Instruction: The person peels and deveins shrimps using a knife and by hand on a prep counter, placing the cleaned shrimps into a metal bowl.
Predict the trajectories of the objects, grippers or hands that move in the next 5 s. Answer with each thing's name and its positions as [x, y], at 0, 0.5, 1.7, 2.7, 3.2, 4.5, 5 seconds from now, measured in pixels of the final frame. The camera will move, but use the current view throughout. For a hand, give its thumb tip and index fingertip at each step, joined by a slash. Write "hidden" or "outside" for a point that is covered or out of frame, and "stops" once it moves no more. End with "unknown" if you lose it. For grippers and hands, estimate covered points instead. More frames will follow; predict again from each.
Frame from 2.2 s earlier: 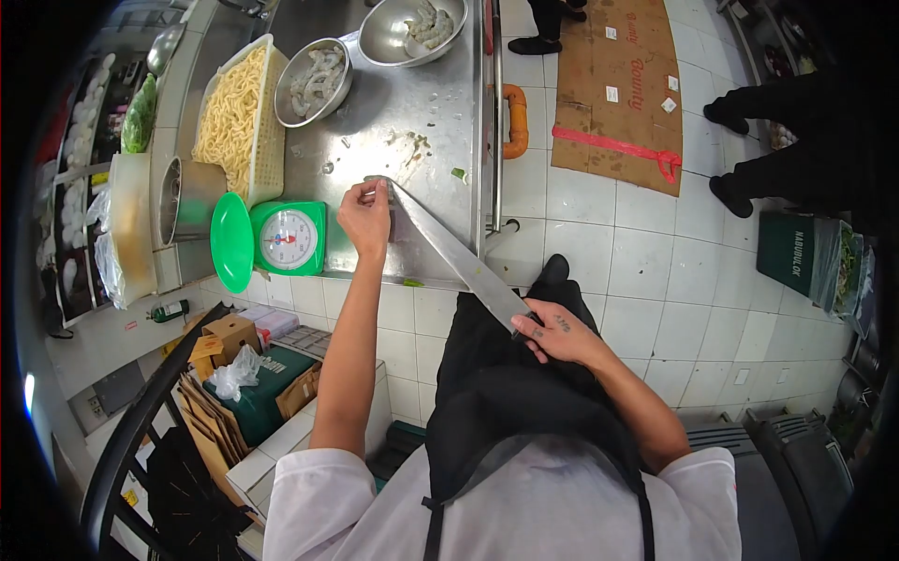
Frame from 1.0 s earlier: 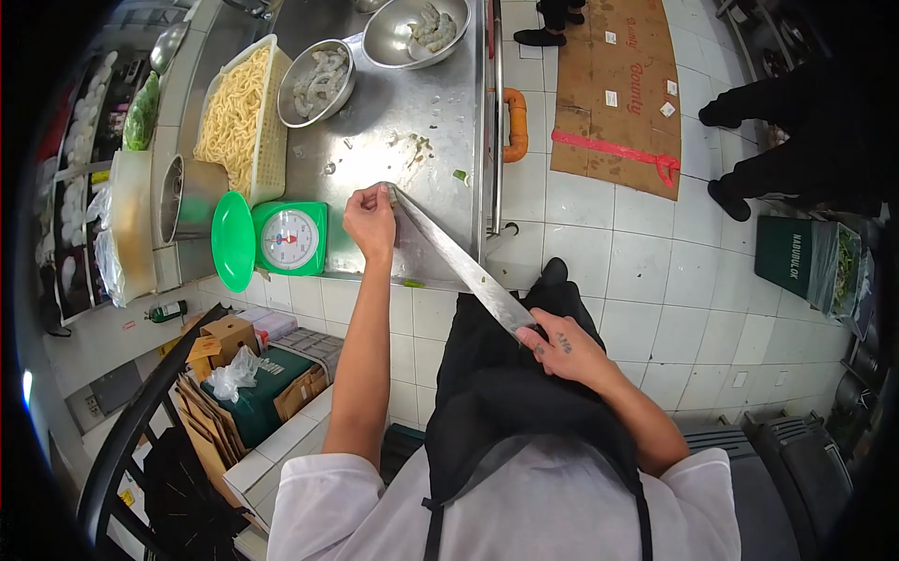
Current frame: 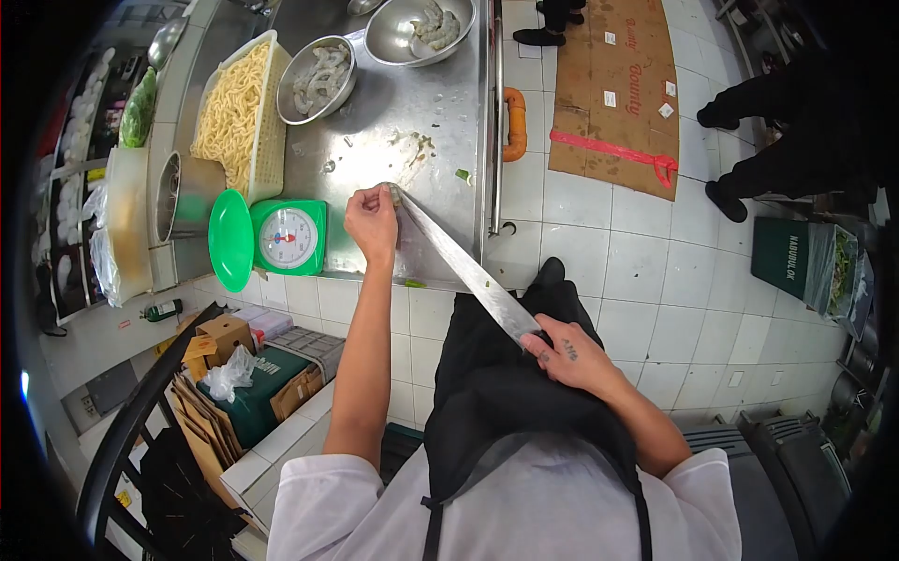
long kitchen knife: [485, 286] [492, 284] [503, 275] [484, 262] [490, 256] [462, 262] [475, 257]
right hand: [526, 335]/[540, 338] [534, 334]/[550, 334] [544, 328]/[559, 324] [525, 308]/[538, 306] [529, 307]/[542, 304] [503, 310]/[516, 309] [510, 303]/[527, 300]

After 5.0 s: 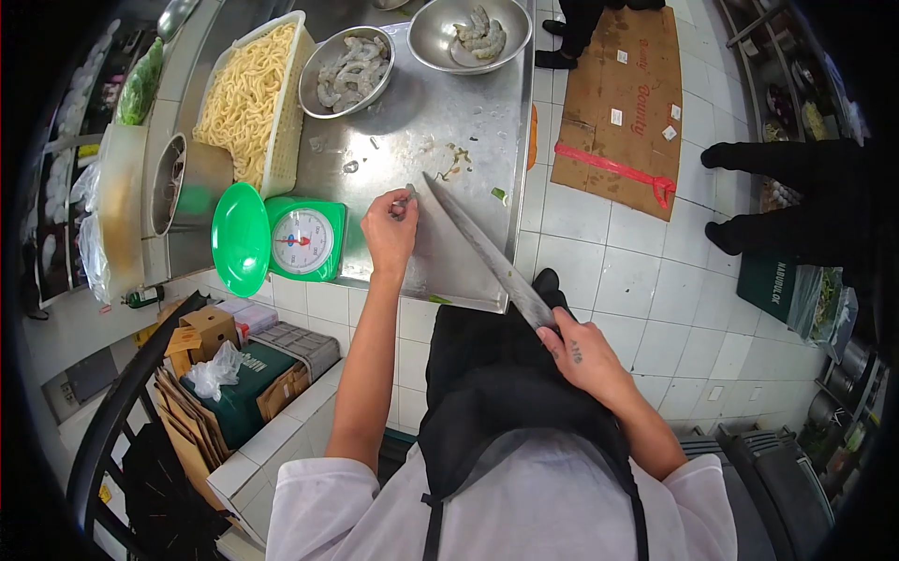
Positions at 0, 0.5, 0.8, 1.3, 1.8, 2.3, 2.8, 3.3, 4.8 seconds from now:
long kitchen knife: [511, 280] [539, 261] [509, 260] [512, 265] [496, 249] [509, 251] [512, 263] [505, 263] [494, 263]
raw grey shrimp: hidden hidden hidden hidden [354, 47] [352, 39] [404, 186] [409, 182] [411, 176]
left hand: [415, 197]/[409, 189] [417, 215]/[411, 199] [417, 196]/[416, 184] [367, 31]/[360, 24] [365, 49]/[350, 40] [359, 40]/[348, 37] [399, 190]/[408, 180] [406, 185]/[407, 169] [410, 182]/[413, 167]
right hand: [544, 328]/[558, 324] [563, 329]/[577, 339] [525, 336]/[539, 349] [515, 342]/[528, 344] [510, 332]/[527, 342] [523, 338]/[534, 343] [538, 331]/[548, 341] [540, 313]/[543, 323] [528, 306]/[530, 316]

